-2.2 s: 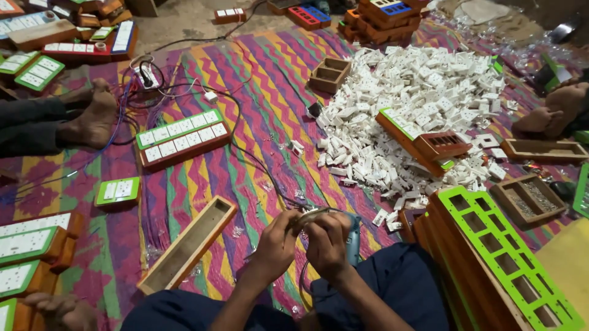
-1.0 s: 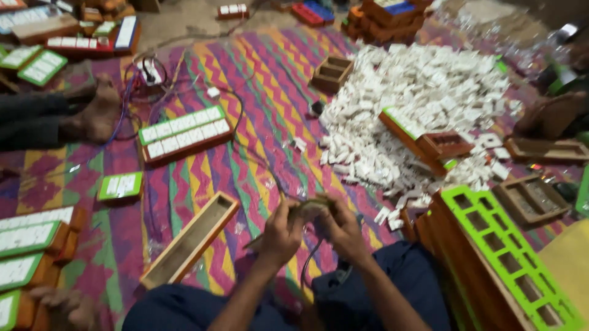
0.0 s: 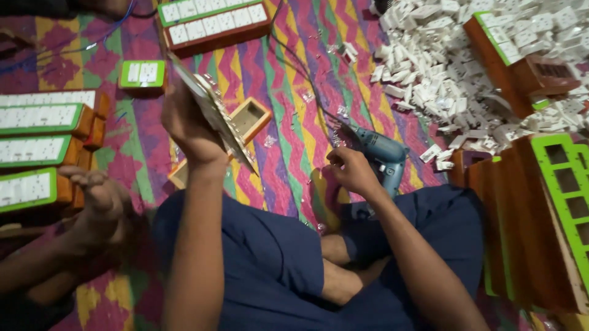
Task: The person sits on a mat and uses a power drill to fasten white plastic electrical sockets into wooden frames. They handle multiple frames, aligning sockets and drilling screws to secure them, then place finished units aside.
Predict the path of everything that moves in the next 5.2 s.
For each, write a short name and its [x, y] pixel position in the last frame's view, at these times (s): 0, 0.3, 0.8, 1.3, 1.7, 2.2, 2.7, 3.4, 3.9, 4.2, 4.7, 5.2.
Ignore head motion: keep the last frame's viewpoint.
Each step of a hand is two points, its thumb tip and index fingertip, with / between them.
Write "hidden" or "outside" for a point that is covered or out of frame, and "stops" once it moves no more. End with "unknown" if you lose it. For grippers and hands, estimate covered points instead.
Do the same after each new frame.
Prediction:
lime green faceplate with white sockets: [214, 112] [185, 111] [194, 104] [190, 138] [274, 194] [350, 302] [355, 286] [354, 290] [354, 290] [352, 286] [342, 258] [307, 143]
left hand: [167, 92]/[192, 79] [136, 81]/[167, 82] [135, 82]/[160, 82] [156, 105]/[195, 98] [262, 146]/[301, 149] [334, 231]/[397, 253] [353, 231]/[377, 257] [353, 230]/[377, 255] [350, 229]/[383, 253] [347, 225]/[388, 262] [324, 192]/[358, 202] [294, 127]/[291, 120]
right hand: [328, 168]/[330, 159] [292, 191]/[290, 182] [268, 169]/[267, 165] [263, 205]/[262, 200] [369, 151]/[368, 144] [386, 248]/[389, 237] [382, 253]/[384, 234] [432, 267]/[388, 232] [484, 278]/[385, 247] [475, 256]/[383, 248] [462, 201]/[408, 202] [383, 172]/[393, 169]

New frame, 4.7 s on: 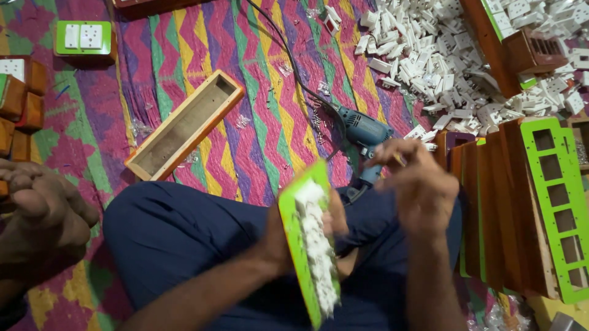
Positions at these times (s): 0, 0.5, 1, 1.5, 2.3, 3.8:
lime green faceplate with white sockets: [312, 241] [277, 118] [259, 124] [269, 128] [272, 128] [281, 141]
blue power drill: [365, 131] [364, 135] [392, 127] [348, 161] [349, 167] [361, 197]
left hand: [296, 172]/[331, 184] [262, 99]/[259, 91] [232, 89]/[229, 81] [235, 86]/[239, 96] [245, 91]/[247, 103] [262, 98]/[258, 110]
right hand: [436, 189]/[382, 187] [361, 149]/[371, 146] [378, 157]/[398, 133] [341, 190]/[369, 157] [339, 203]/[377, 166] [351, 232]/[404, 189]

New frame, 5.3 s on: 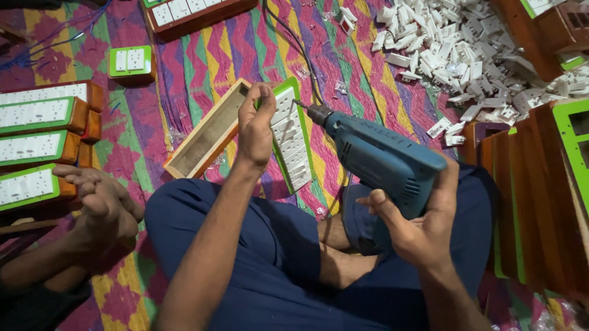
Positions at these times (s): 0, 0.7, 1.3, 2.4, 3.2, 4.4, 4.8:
lime green faceplate with white sockets: [289, 135] [287, 132] [289, 156] [301, 164] [230, 135] [240, 117] [186, 142]
long wooden box with dark bottom: [211, 131] [211, 131] [211, 131] [211, 131] [211, 131] [211, 131] [209, 145]
blue power drill: [382, 161] [392, 138] [386, 123] [387, 131] stops
left hand: [265, 88]/[281, 97] [284, 90]/[284, 84] [276, 96]/[286, 107] [267, 100]/[309, 116] [127, 89]/[179, 64] [242, 106]/[175, 72] [274, 98]/[220, 73]
right hand: [376, 190]/[415, 159] [396, 160]/[415, 136] [395, 124]/[386, 127] [307, 183]/[311, 141] [298, 193]/[290, 162] [294, 125]/[286, 87] [233, 126]/[199, 107]

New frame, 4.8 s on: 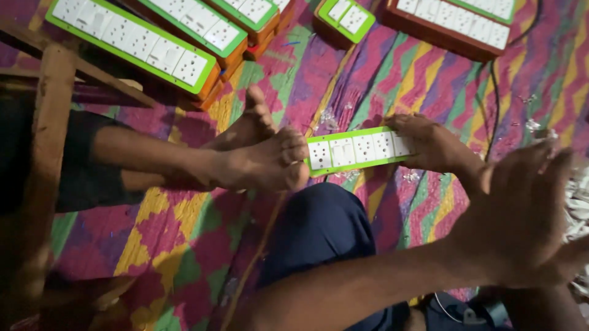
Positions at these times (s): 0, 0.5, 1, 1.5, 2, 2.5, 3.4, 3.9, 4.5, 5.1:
lime green faceplate with white sockets: [361, 149] [360, 154] [365, 152] [362, 155] [330, 5] outside outside stops
long wooden box with dark bottom: [361, 158] [359, 162] [365, 160] [363, 162] [319, 18] outside outside stops
brown faceplate with white sockets: [451, 18] [451, 18] [451, 18] [451, 18] [451, 18] [451, 18] [444, 25] [443, 48] [425, 111] [428, 160]
long wooden box with pale bottom: [444, 38] [444, 38] [444, 38] [444, 38] [444, 38] [444, 38] [437, 43] [435, 64] [413, 126] [407, 168]
mint green socket board on wooden box: [479, 4] [479, 4] [479, 4] [479, 4] [479, 4] [479, 4] [479, 4] [446, 18] [428, 80] [424, 85]
left hand: outside/[564, 177] outside/[536, 177] outside/[546, 191] [578, 245]/[536, 182] [315, 189]/[315, 177] [290, 191]/[289, 180] [555, 184]/[507, 129] [414, 87]/[365, 44] [522, 175]/[484, 132] [532, 178]/[498, 137]
right hand: [401, 163]/[390, 121] [396, 175]/[380, 125] [399, 177]/[399, 119] [404, 178]/[400, 134] [345, 64]/[361, 33] [280, 11]/outside [422, 53]/outside outside [400, 114]/[426, 77] [442, 161]/[431, 135]

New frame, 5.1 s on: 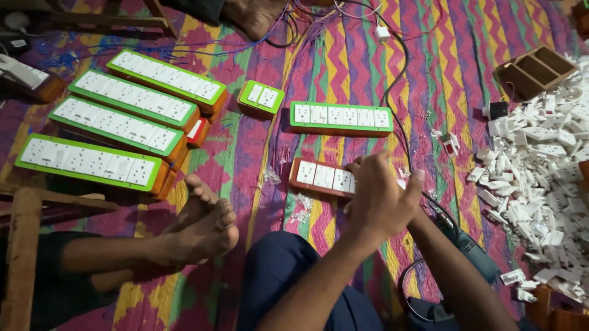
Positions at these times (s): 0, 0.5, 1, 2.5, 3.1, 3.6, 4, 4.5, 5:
blue power drill: [474, 257] [474, 257] [474, 257] [474, 257] [467, 261] [500, 262] outside [507, 289] [507, 290]
brown faceplate with white sockets: [346, 181] [330, 169] [330, 169] [361, 195] [405, 188] [420, 211] [445, 219] [454, 225] [457, 228]
left hand: [418, 172]/[386, 148] [392, 155]/[352, 135] [392, 155]/[358, 134] [354, 203]/[363, 178] [408, 177]/[378, 157] [425, 198]/[417, 183] [426, 170]/[415, 185] [429, 181]/[436, 183] [441, 183]/[436, 194]
right hand: [361, 179]/[351, 160] [266, 123]/[253, 89] [275, 123]/[257, 97] [405, 235]/[422, 203] [458, 278]/[461, 275] [500, 279]/[501, 277] outside/[570, 305] [499, 322]/[511, 295] [498, 317]/[510, 294]

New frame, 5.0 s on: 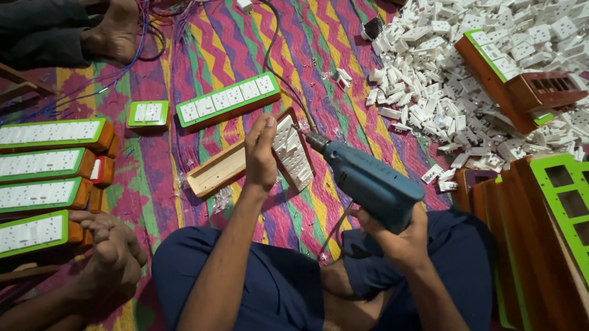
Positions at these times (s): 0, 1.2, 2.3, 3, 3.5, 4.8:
blue power drill: [374, 187] [367, 194] [361, 200] [360, 200] [359, 181] [384, 180]
brown faceplate with white sockets: [291, 152] [299, 152] [298, 148] [300, 147] [303, 149] [308, 147]
left hand: [271, 116]/[282, 128] [264, 126]/[277, 132] [266, 122]/[278, 134] [267, 123]/[280, 134] [269, 117]/[285, 124] [273, 121]/[293, 118]
right hand: [361, 215]/[367, 189] [361, 228]/[365, 201] [352, 232]/[372, 192] [356, 234]/[374, 195] [353, 204]/[366, 179] [379, 209]/[388, 183]

